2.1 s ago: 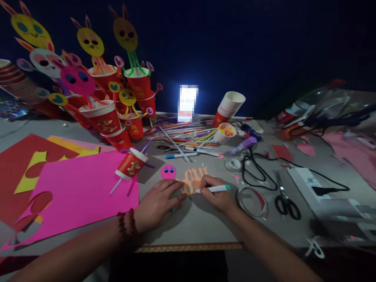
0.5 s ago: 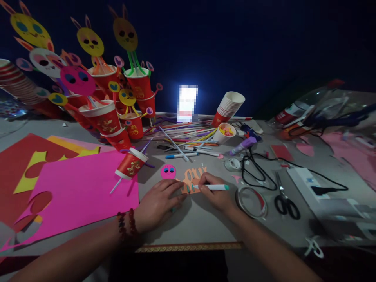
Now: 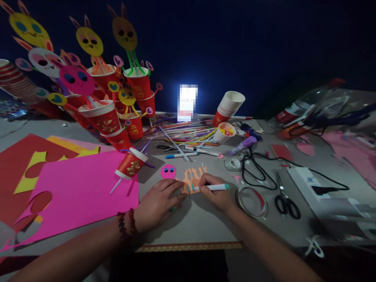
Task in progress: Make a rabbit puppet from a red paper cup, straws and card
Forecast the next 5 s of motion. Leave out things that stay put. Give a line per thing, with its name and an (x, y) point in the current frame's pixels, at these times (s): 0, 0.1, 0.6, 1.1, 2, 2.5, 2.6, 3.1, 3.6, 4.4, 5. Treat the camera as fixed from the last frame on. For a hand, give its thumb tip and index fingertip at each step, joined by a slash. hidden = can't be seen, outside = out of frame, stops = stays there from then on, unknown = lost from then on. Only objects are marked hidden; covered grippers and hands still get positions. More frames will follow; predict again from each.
white marker with teal end: (213, 187) (213, 187) (213, 187) (213, 187) (214, 186) (213, 188) (213, 188) (214, 187) (221, 201) (201, 240) (196, 226)
teal marker cap: (171, 210) (171, 210) (171, 210) (171, 210) (171, 210) (171, 210) (171, 210) (171, 210) (170, 209) (172, 216) (167, 220)
left hand: (178, 203)/(188, 195) (178, 203)/(188, 195) (178, 204)/(188, 195) (178, 204)/(188, 196) (178, 204)/(188, 196) (178, 204)/(188, 195) (178, 203)/(188, 195) (179, 204)/(189, 195) (179, 200)/(185, 199) (172, 210)/(178, 211) (174, 221)/(180, 199)
right hand: (201, 186)/(203, 191) (201, 185)/(203, 191) (201, 185)/(204, 190) (201, 186)/(204, 192) (202, 183)/(204, 188) (201, 186)/(203, 191) (201, 186)/(203, 191) (202, 185)/(205, 191) (203, 193)/(206, 196) (184, 223)/(185, 227) (189, 204)/(190, 218)

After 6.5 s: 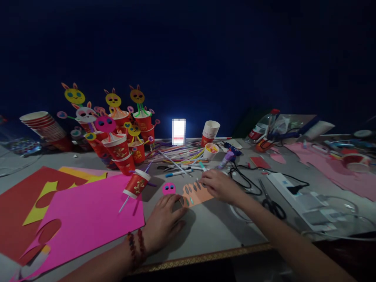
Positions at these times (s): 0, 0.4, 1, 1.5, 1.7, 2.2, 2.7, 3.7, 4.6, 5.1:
white marker with teal end: (203, 168) (206, 178) stops
peach card with cut-outs: (197, 193) (197, 195) (198, 200) (190, 205) (189, 200) (185, 195) (187, 192) (183, 186) stops
black-handled scissors: (270, 202) (270, 202) (270, 202) (270, 202) (270, 202) (269, 201) (245, 207) (186, 221) stops
left hand: (181, 221)/(188, 210) (183, 220)/(189, 210) (183, 219)/(188, 216) (179, 204)/(179, 215) (175, 201)/(179, 208) (171, 197)/(175, 199) (171, 195)/(176, 201) (165, 192)/(171, 197) stops
right hand: (209, 185)/(200, 182) (213, 200)/(209, 194) (211, 198)/(212, 194) (203, 202)/(203, 197) (233, 199)/(231, 196) (268, 198)/(272, 203) unknown

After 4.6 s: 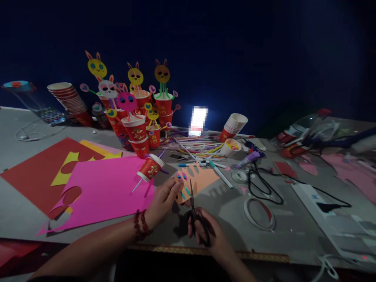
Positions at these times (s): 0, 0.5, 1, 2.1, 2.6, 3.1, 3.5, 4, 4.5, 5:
peach card with cut-outs: (197, 180) (197, 181) (197, 182) (198, 183) (198, 184) (198, 185) (199, 187) (198, 189) stops
black-handled scissors: (194, 214) (196, 213) (195, 213) (197, 214) (199, 215) (199, 215) (201, 216) (201, 217) stops
right hand: (193, 218)/(190, 223) (193, 218)/(192, 225) (193, 218)/(192, 224) (195, 218)/(199, 231) (197, 219)/(202, 233) (198, 221)/(204, 232) (198, 221)/(206, 231) (197, 221)/(209, 229) stops

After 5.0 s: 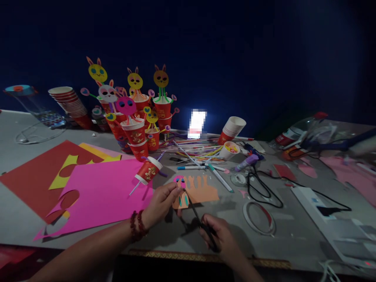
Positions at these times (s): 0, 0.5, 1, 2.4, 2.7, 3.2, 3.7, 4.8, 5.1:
peach card with cut-outs: (196, 193) (200, 190) (202, 190) (201, 201) (197, 203) (196, 205) (195, 198) (191, 198) (191, 198)
black-handled scissors: (201, 223) (203, 220) (202, 219) (203, 218) (212, 221) (214, 196) (225, 198) (185, 216) (184, 214)
left hand: (182, 187)/(183, 198) (188, 200)/(185, 198) (189, 200)/(185, 197) (191, 205)/(185, 201) (193, 206)/(185, 203) (194, 211)/(188, 204) (188, 200)/(190, 197) (178, 188)/(180, 189) (177, 189)/(181, 191)
right hand: (196, 227)/(209, 235) (197, 223)/(209, 233) (197, 224)/(208, 233) (198, 224)/(207, 232) (208, 226)/(210, 229) (199, 205)/(207, 197) (203, 200)/(211, 196) (174, 223)/(184, 226) (175, 220)/(182, 223)

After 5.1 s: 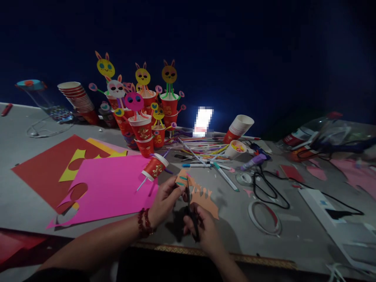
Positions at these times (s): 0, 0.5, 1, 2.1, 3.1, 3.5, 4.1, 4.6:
black-handled scissors: (190, 211) (189, 209) (189, 208) (197, 213) (198, 215) (199, 215) (200, 215) (200, 219)
left hand: (184, 186)/(187, 188) (184, 186)/(187, 187) (184, 185)/(187, 188) (189, 189)/(192, 193) (192, 193)/(196, 196) (192, 192)/(196, 197) (192, 192)/(192, 199) (190, 190)/(190, 201)
right hand: (181, 215)/(188, 219) (182, 214)/(187, 218) (182, 213)/(186, 217) (189, 220)/(198, 226) (191, 223)/(198, 227) (193, 222)/(200, 227) (195, 222)/(201, 228) (195, 226)/(201, 231)

